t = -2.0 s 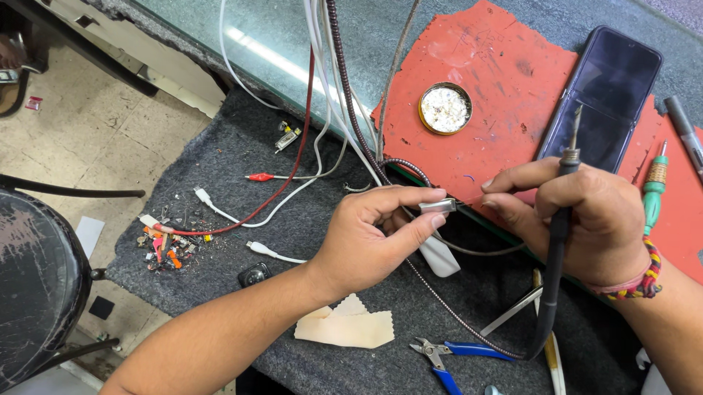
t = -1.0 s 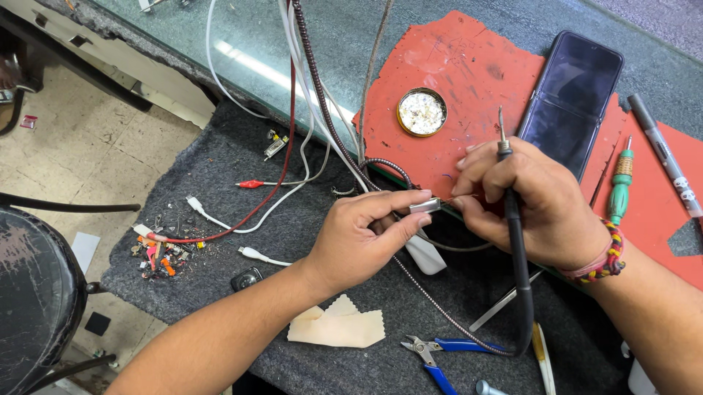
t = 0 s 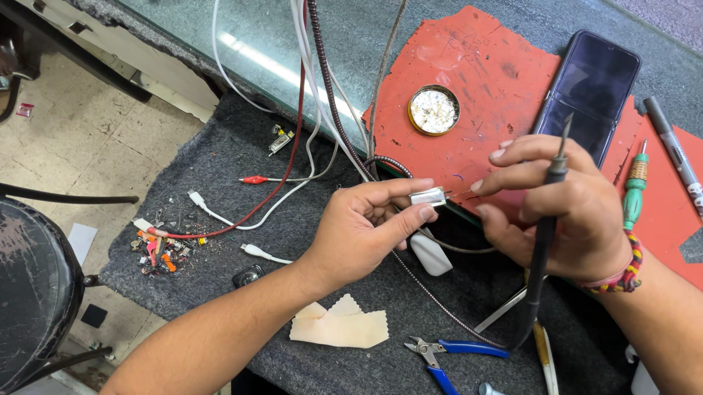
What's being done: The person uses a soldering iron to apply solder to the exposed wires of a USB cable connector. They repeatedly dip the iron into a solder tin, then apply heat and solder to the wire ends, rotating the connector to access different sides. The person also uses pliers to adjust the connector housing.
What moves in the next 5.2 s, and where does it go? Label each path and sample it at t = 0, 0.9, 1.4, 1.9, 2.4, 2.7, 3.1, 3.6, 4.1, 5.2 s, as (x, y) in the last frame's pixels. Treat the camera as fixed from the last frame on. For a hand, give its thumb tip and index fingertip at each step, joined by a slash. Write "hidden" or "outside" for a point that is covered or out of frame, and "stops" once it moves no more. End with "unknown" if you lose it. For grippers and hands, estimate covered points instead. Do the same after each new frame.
black soldering iron: (545, 228) (548, 216) (542, 226) (537, 234) (557, 229) (584, 231) (589, 332) outside outside outside
small silver battery with thin wires: (427, 197) (425, 194) (424, 189) (431, 204) (437, 213) (425, 225) (429, 249) (449, 311) (447, 316) (463, 291)
left hand: (425, 214)/(433, 187) (422, 211)/(426, 184) (417, 200)/(431, 179) (423, 214)/(435, 198) (426, 230)/(436, 212) (423, 236)/(427, 222) (434, 257)/(449, 240) (468, 329)/(465, 327) (470, 340)/(466, 339) (468, 299)/(476, 288)
right hand: (478, 206)/(523, 207) (486, 191)/(536, 195) (474, 206)/(529, 213) (472, 208)/(520, 210) (488, 212)/(542, 201) (512, 215)/(571, 212) (521, 274)/(582, 300) (475, 361)/outside (472, 354)/(516, 389) outside/(594, 375)

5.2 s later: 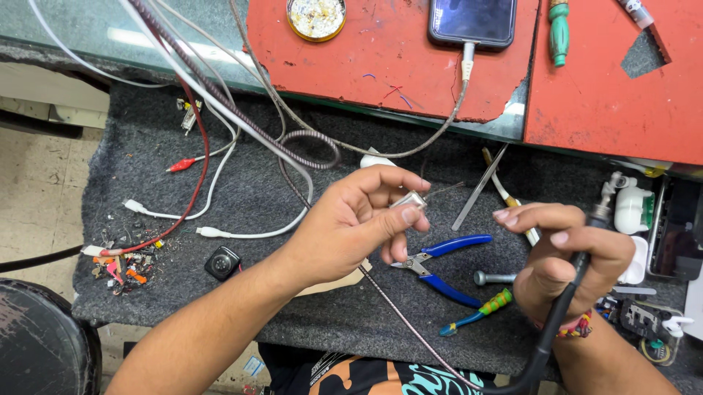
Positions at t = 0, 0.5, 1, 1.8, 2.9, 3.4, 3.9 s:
black soldering iron: (571, 285) (567, 256) (565, 264) (531, 290) (531, 262) (529, 267) (518, 267)
small silver battery with thin wires: (408, 204) (413, 201) (432, 213) (427, 211) (449, 243) (450, 247) (439, 248)
left hand: (410, 212)/(424, 195) (406, 203)/(424, 184) (415, 227)/(424, 210) (415, 221)/(411, 216) (441, 266)/(457, 240) (439, 258)/(452, 239) (364, 251)/(346, 215)
right hand: (556, 280)/(571, 235) (563, 255)/(549, 203) (571, 277)/(543, 208) (502, 263)/(502, 257) (472, 247)/(516, 254) (470, 250)/(516, 260) (464, 251)/(505, 262)

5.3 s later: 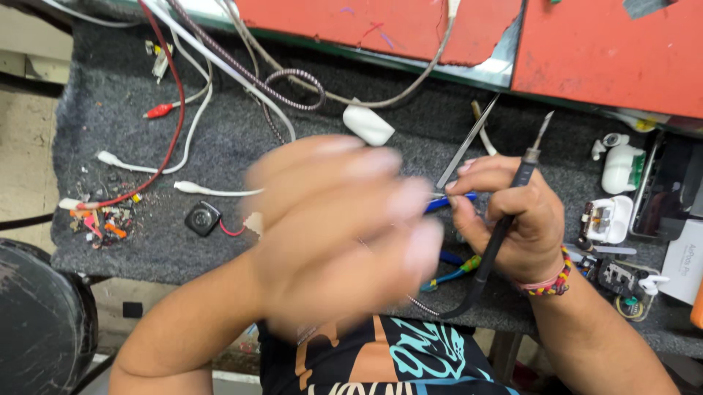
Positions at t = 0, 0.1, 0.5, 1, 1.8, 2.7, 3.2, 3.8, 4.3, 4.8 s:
black soldering iron: (507, 214) (505, 216) (512, 206) (576, 203) (536, 221) (492, 223) (505, 216) (504, 219) (495, 223) (504, 218)
small silver battery with thin wires: (435, 196) (426, 199) (430, 188) (422, 175) (436, 197) (439, 200) (438, 199) (439, 203) stops
left hand: (428, 229)/(422, 177) (450, 221)/(452, 156) (431, 205)/(439, 187) (422, 185)/(439, 168) (439, 214)/(443, 202) (443, 217)/(441, 203) (439, 212)/(436, 200) (439, 221)/(437, 206) (436, 227)/(427, 214) (436, 225)/(426, 217)
right hand: (454, 197)/(496, 208) (450, 201)/(494, 209) (455, 193)/(501, 202) (511, 187)/(556, 191) (470, 203)/(517, 216) (448, 197)/(483, 208) (449, 201)/(497, 208) (453, 206)/(500, 205) (444, 208)/(492, 213) (450, 207)/(498, 209)

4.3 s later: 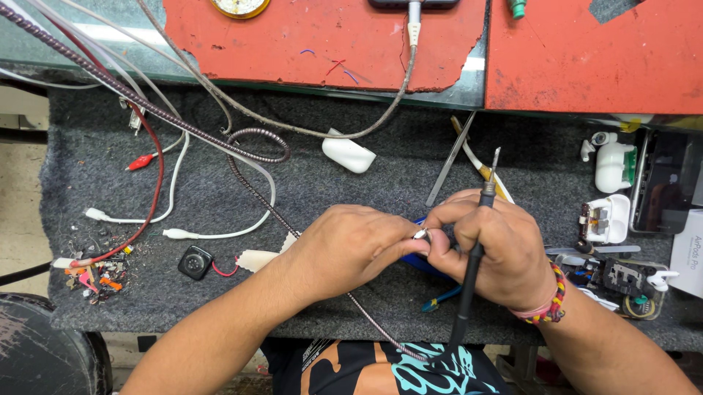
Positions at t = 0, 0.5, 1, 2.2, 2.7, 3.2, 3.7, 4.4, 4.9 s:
black soldering iron: (477, 247) (485, 241) (482, 246) (520, 238) (500, 238) (485, 242) (493, 236) (498, 235) (501, 246)
small silver battery with thin wires: (422, 234) (420, 233) (424, 235) (416, 210) (425, 224) (425, 228) (426, 223) (428, 230) (426, 219)
left hand: (420, 254)/(411, 240) (420, 252)/(411, 243) (420, 253)/(413, 244) (406, 221)/(408, 212) (424, 245)/(430, 232) (420, 242)/(423, 229) (419, 238)/(422, 229) (423, 248)/(426, 236) (418, 237)/(421, 229)
right hand: (426, 234)/(471, 239) (433, 233)/(477, 234) (434, 234)/(476, 237) (457, 222)/(512, 223) (439, 231)/(491, 230) (436, 229)/(478, 232) (442, 228)/(486, 222) (452, 229)/(490, 218) (444, 231)/(494, 233)

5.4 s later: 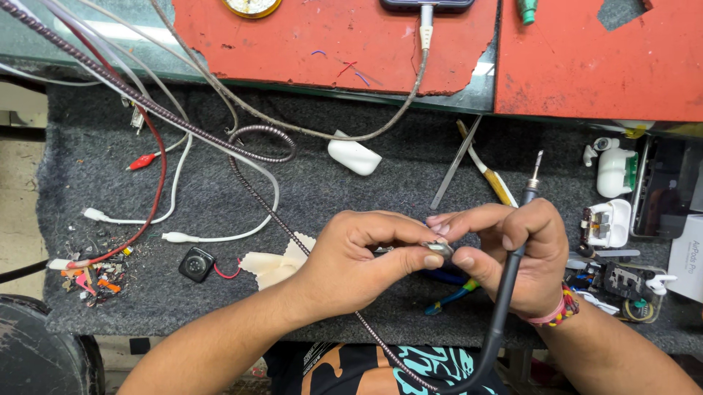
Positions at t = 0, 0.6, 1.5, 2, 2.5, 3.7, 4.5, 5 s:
black soldering iron: (515, 250) (505, 255) (505, 256) (499, 253) (500, 251) (505, 251) (501, 251) (499, 252)
small silver battery with thin wires: (439, 249) (431, 226) (438, 231) stops
left hand: (432, 260)/(439, 244) (427, 246)/(430, 233) (432, 245)/(437, 231) (431, 249)/(437, 235) (429, 247)/(435, 232) (429, 249)/(434, 237) stops
right hand: (464, 252)/(507, 235) (454, 238)/(498, 240) (445, 231)/(488, 243) (444, 231)/(490, 237) stops

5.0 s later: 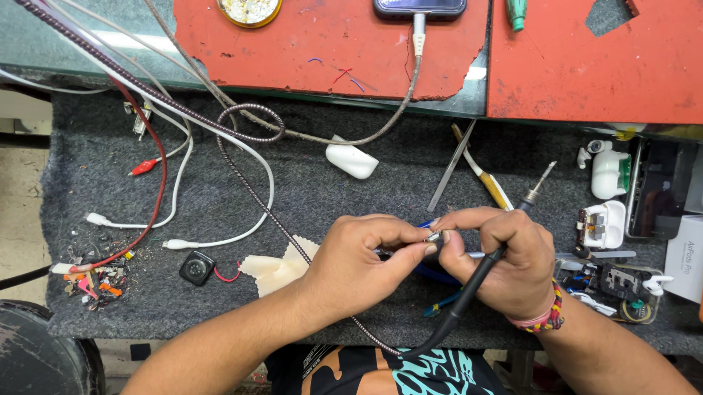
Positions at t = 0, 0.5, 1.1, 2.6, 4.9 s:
small silver battery with thin wires: (434, 237) (435, 236) (434, 233) (422, 226) (393, 197)
left hand: (425, 250)/(429, 242) (421, 248)/(423, 238) (425, 248)/(428, 239) (410, 244)/(413, 224) unknown
right hand: (444, 233)/(488, 237) (441, 234)/(484, 240) (450, 234)/(493, 235) (454, 233)/(491, 234) (485, 284)/(477, 278)

